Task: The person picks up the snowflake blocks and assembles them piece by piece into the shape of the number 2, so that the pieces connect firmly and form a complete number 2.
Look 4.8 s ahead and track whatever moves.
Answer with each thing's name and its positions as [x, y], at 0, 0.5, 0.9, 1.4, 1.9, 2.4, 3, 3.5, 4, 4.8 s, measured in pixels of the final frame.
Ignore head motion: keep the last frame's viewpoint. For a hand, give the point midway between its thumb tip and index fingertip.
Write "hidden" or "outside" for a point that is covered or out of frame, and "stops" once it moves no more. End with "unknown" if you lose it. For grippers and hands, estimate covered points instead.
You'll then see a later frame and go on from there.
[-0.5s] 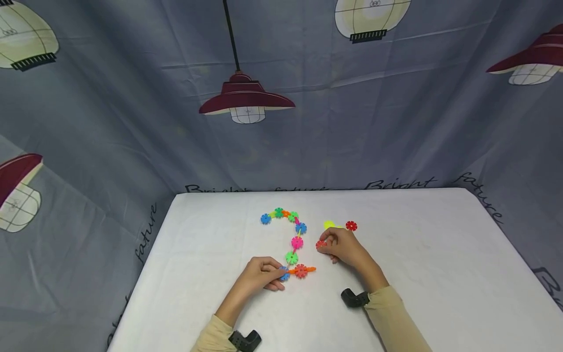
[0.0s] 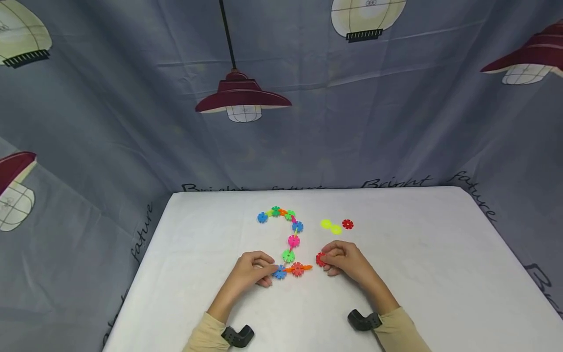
yellow snowflake block: [336, 230] [336, 230] [336, 230] [336, 230] [337, 228] [330, 256] [325, 263] stops
left hand: [283, 266] [310, 268] stops
right hand: [328, 257] [324, 263] [321, 266] [330, 248] [344, 230] [337, 254] [333, 266] [330, 268] stops

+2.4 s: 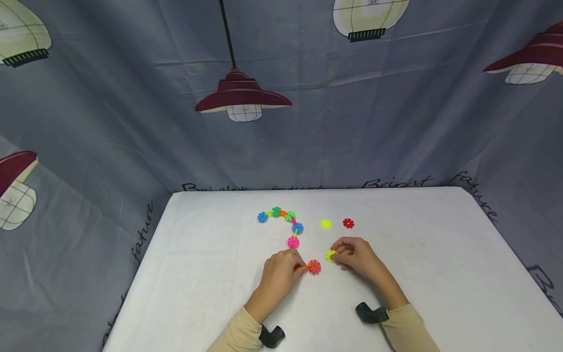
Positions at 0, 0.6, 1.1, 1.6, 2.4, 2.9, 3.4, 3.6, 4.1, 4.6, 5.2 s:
yellow snowflake block: [331, 256] [326, 264] stops
yellow snowflake block: [326, 224] [326, 224] [326, 224] [326, 224] [326, 224] [326, 224] [326, 224] [327, 224] [328, 245] [332, 260] [332, 263]
left hand: [311, 270] [312, 270] [312, 270] [312, 269] [312, 269] [312, 269] [312, 270] [312, 269] [312, 269] [312, 270] [328, 266]
right hand: [338, 254] [334, 267] [331, 269] [329, 269] [328, 268] [328, 268] [330, 230] [333, 225] [335, 242] [340, 258] [339, 260]

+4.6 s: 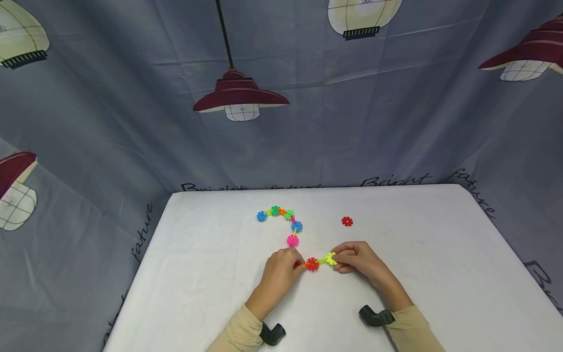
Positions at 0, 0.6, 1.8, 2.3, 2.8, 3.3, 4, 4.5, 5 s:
red snowflake block: [347, 221] [347, 221] [347, 221] [347, 221] [345, 230] [341, 259] [341, 259] [340, 260] [339, 266]
left hand: [311, 268] [327, 264] [326, 264] [327, 264] [327, 263] [327, 263] [326, 263] [325, 263] [298, 263]
right hand: [338, 256] [337, 258] [334, 258] [357, 224] [351, 233] [347, 264] [343, 264] [342, 265] [335, 270]

